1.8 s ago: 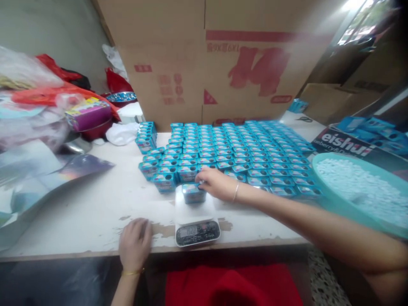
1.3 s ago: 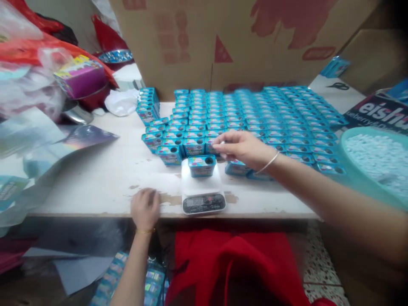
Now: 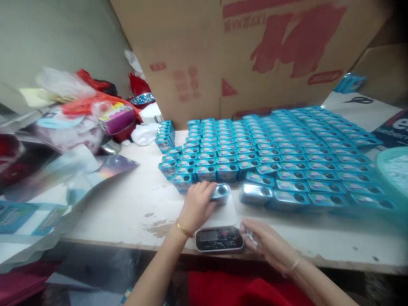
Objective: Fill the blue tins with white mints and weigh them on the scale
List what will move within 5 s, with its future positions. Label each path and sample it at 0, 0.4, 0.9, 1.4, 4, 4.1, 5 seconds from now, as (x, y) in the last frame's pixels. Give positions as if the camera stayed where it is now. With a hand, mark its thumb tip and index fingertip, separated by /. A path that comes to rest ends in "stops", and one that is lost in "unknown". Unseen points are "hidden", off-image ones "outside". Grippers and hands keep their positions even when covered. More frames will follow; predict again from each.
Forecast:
blue mint tin: (217, 193) (213, 199) (206, 197) (207, 197) (176, 146) stops
blue mint tin: hidden hidden hidden hidden (156, 131) (166, 137) (213, 195)
handful of white mints: (250, 235) (233, 227) (228, 215) (228, 214) hidden (270, 238) (278, 256)
left hand: (217, 202)/(217, 185) (211, 208)/(218, 195) (209, 208)/(215, 197) (209, 209)/(216, 198) (154, 136)/(152, 137) (164, 141)/(161, 137) (182, 197)/(179, 195)
right hand: (240, 218)/(243, 232) (229, 207)/(223, 214) (224, 201)/(219, 204) (225, 202)/(221, 207) unknown

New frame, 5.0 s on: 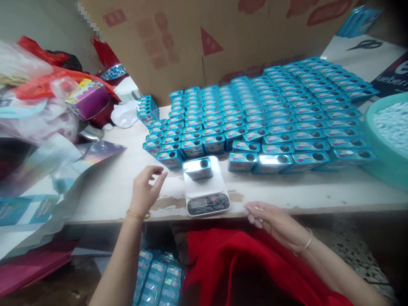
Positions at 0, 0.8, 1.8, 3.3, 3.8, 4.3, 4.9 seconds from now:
left hand: (166, 174)/(164, 172) (169, 192)/(168, 189) (168, 191)/(168, 188) unknown
right hand: (249, 206)/(248, 212) (203, 160)/(200, 164) (215, 159)/(213, 154) outside unknown

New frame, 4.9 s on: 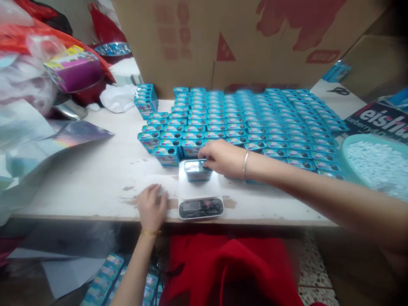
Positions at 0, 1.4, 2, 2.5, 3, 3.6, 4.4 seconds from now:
left hand: (166, 193)/(162, 186) (166, 193)/(164, 187) (167, 192)/(165, 188) (168, 192)/(165, 188) (167, 192)/(165, 188) (167, 192)/(165, 189) (198, 163)/(197, 164)
right hand: (206, 163)/(202, 165) (274, 120)/(270, 120) unknown

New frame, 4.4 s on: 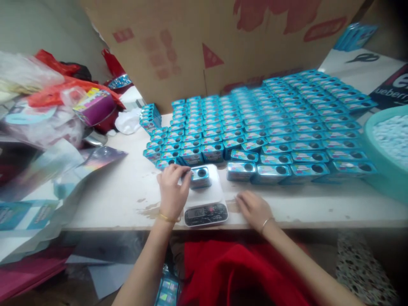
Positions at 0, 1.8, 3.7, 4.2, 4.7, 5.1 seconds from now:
blue mint tin: (198, 177) (160, 131) stops
blue mint tin: hidden (141, 119) (196, 179) stops
left hand: (192, 171)/(192, 172) (137, 121)/(135, 122) (161, 201)/(160, 199) unknown

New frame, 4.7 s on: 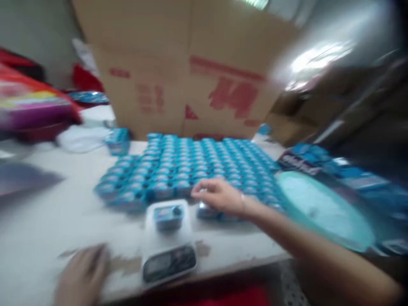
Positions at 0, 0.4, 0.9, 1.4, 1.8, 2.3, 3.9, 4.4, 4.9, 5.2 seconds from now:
handful of white mints: hidden hidden hidden (193, 205) (181, 210) (174, 210) hidden hidden hidden hidden
left hand: (125, 237)/(125, 232) (98, 263)/(98, 258) (98, 263)/(99, 260) stops
right hand: (191, 200)/(191, 202) (170, 217)/(166, 221) (172, 217)/(165, 219) (184, 198)/(185, 201) (180, 212)/(175, 214) (175, 212)/(166, 213) unknown

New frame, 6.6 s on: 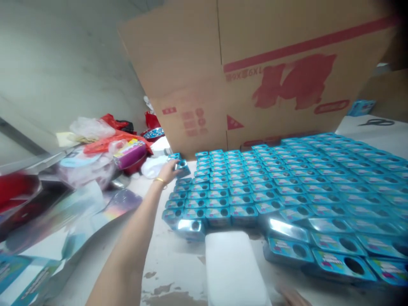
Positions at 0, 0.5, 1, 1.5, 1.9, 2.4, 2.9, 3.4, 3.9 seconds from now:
blue mint tin: (181, 168) (188, 176) stops
blue mint tin: hidden (175, 168) (171, 169) (236, 248) (232, 253) stops
handful of white mints: hidden hidden hidden hidden outside (286, 291) (251, 247) (274, 300) outside
left hand: (182, 170)/(182, 163) (176, 170)/(177, 166) (172, 175)/(167, 172) (241, 261)/(245, 240) (189, 267)/(186, 259) (185, 287)/(184, 278) (185, 287)/(184, 279) (215, 282)/(214, 264) (226, 254)/(224, 254)

